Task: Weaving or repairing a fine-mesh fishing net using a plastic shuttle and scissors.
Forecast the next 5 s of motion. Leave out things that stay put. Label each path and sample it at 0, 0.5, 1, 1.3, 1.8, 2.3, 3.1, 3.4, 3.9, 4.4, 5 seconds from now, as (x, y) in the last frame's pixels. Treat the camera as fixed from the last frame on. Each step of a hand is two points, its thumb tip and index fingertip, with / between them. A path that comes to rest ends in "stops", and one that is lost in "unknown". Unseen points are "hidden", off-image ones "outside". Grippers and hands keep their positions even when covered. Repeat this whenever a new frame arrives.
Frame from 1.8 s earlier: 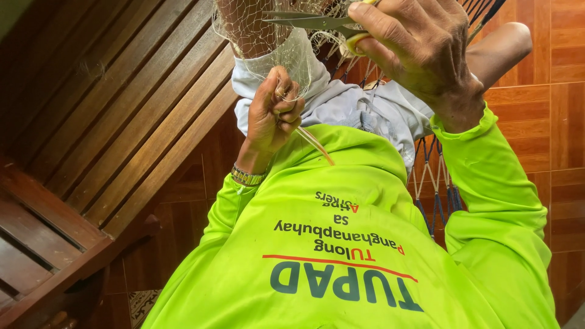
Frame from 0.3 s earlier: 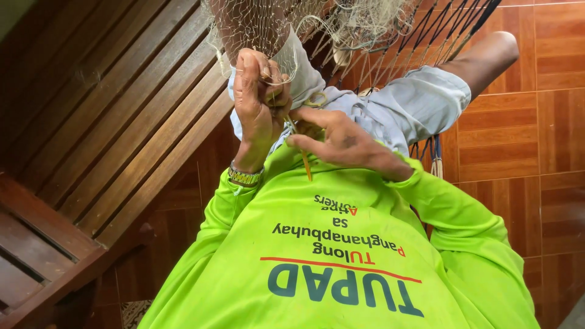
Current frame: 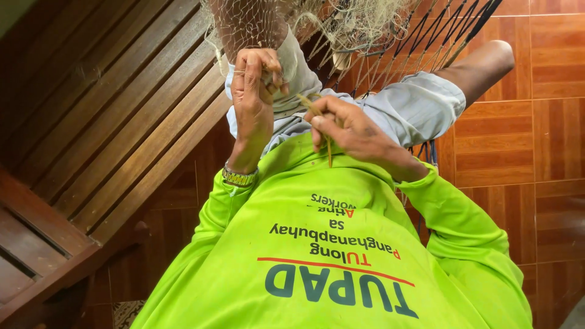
yellow plastic netting shuttle: (322, 123) (363, 90) (421, 83) (409, 86) (398, 85) (411, 81) (440, 77) (442, 82) (459, 87) (458, 89) (473, 84)
fine-mesh fishing net: (306, 26) (327, 40) (361, 32) (344, 39) (333, 40) (342, 33) (344, 26) (353, 24) (365, 18) (355, 16) (351, 25)
left hand: (257, 59)/(269, 68) (301, 85)/(317, 76) (252, 58)/(262, 33) (198, 45)/(165, 15) (200, 62)/(167, 45) (206, 61)/(164, 47) (229, 66)/(171, 49) (219, 67)/(182, 43) (157, 34)/(176, 22) (125, 41)/(124, 17) (104, 46)/(72, 19)
right hand: (312, 122)/(308, 122) (375, 62)/(327, 59) (425, 55)/(411, 54) (416, 58)/(402, 55) (406, 56)/(391, 55) (421, 53)/(407, 50) (456, 47)/(445, 38) (455, 53)/(449, 50) (472, 60)/(477, 49) (478, 58)/(481, 36) (494, 52)/(495, 36)

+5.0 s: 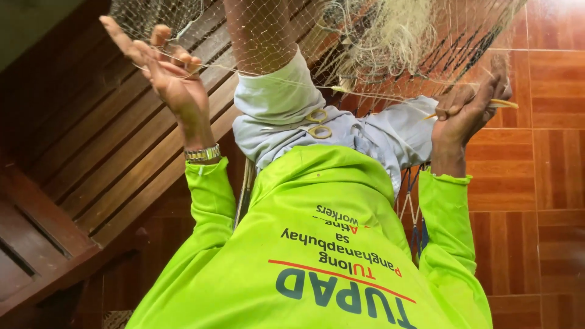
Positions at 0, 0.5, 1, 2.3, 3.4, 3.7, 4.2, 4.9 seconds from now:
yellow plastic netting shuttle: (473, 104) (487, 89) hidden (364, 103) (344, 97) (347, 96) (353, 100) (356, 100)
fine-mesh fishing net: (356, 44) (360, 45) (364, 42) (351, 44) (338, 55) (332, 61) (335, 58) (337, 61)
left hand: (129, 51)/(102, 27) (177, 44)/(146, 29) (208, 57)/(172, 39) (230, 72)/(260, 88) (251, 87)/(264, 55) (263, 81)/(264, 77) (257, 81)/(258, 79) (266, 77)/(268, 81)
right hand: (492, 75)/(493, 61) (510, 61)/(513, 44) (580, 5)/(546, 35) (335, 93)/(321, 110) (333, 90)/(321, 80) (328, 81)/(323, 81) (332, 81)/(330, 80) (335, 80)/(334, 81)

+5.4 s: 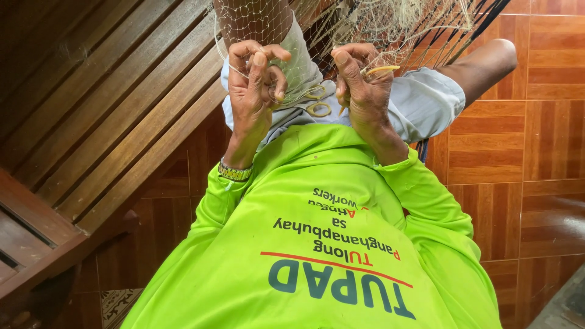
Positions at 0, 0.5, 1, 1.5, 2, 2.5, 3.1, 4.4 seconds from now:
yellow plastic netting shuttle: (362, 78) (389, 79) (418, 78) (412, 77) (406, 77) (405, 78) (392, 85) (390, 80)
fine-mesh fishing net: (338, 32) (341, 33) (352, 35) (347, 38) (345, 35) (342, 31) (353, 35) (347, 38)
left hand: (258, 56)/(261, 57) (285, 61)/(284, 56) (297, 62)/(301, 55) (288, 63)/(292, 58) (288, 64)/(292, 61) (271, 63)/(276, 58) (181, 29)/(140, 3) (304, 70)/(287, 71)
right hand: (339, 55)/(337, 55) (372, 55)/(370, 54) (408, 49)/(403, 51) (401, 47)/(396, 51) (391, 50)/(391, 52) (391, 52)/(388, 55) (372, 64)/(367, 64) (372, 58)/(367, 60)

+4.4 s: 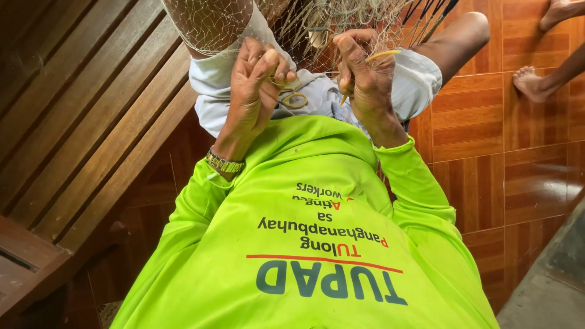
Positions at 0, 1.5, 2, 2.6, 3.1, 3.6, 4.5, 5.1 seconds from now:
yellow plastic netting shuttle: (364, 64) (356, 68) (361, 68) (375, 55) (458, 49) (386, 25) (326, 33) (312, 44)
fine-mesh fishing net: (315, 23) (317, 24) (301, 27) (295, 29) (296, 28) (303, 21) (286, 20) (300, 22)
left hand: (274, 61)/(256, 62) (269, 43)/(269, 61) (250, 44)/(258, 60) (226, 34)/(236, 52) (238, 43)/(243, 57) (247, 41)/(258, 54) (259, 42)/(263, 58) (256, 81)/(272, 81)
right hand: (343, 42)/(338, 44) (335, 46)/(330, 50) (350, 56)/(349, 47) (356, 63)/(360, 65) (470, 38)/(426, 53) (390, 18)/(394, 22) (325, 24)/(326, 28) (301, 40)/(309, 46)

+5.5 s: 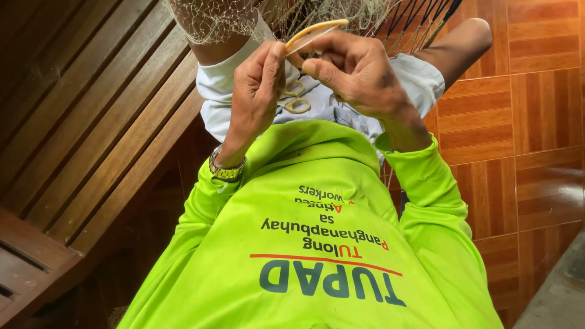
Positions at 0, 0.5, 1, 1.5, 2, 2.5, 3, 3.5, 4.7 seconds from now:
yellow plastic netting shuttle: (296, 38) (294, 54) (265, 87) (247, 69) (240, 75) (239, 74) (242, 76) (238, 78) (258, 120)
left hand: (280, 50)/(293, 71) (275, 73)/(293, 54) (260, 101)/(266, 87) (285, 59)/(296, 68) (277, 64)/(289, 71) (275, 63)/(286, 73) (275, 64)/(288, 73) (270, 64)/(280, 64) (276, 92)/(278, 87)
right hand: (306, 66)/(297, 49) (338, 45)/(325, 48) (301, 74)/(293, 74) (309, 92)/(292, 100) (314, 77)/(315, 72) (328, 68)/(330, 68) (340, 68)/(343, 66) (341, 75)/(345, 71) (272, 78)/(277, 77)

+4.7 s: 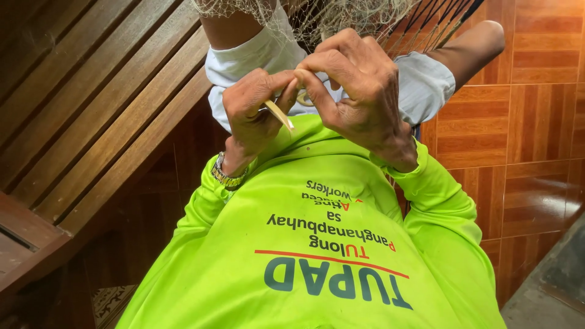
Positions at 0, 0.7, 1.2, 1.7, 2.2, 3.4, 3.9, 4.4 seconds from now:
yellow plastic netting shuttle: (275, 110) (253, 108) (255, 102) (272, 112) (259, 115) (255, 105) (254, 105) (267, 111)
left hand: (297, 82)/(300, 77) (275, 77)/(278, 77) (281, 79)/(285, 82) (288, 81)/(286, 75) (279, 81)/(282, 78) (283, 79)/(288, 80) (282, 76)/(288, 77) (293, 84)/(296, 81)
right hand: (298, 68)/(304, 67) (267, 64)/(266, 64) (290, 69)/(269, 56) (295, 72)/(298, 78) (280, 58)/(279, 66) (297, 71)/(299, 74) (324, 65)/(313, 45) (305, 71)/(300, 63)

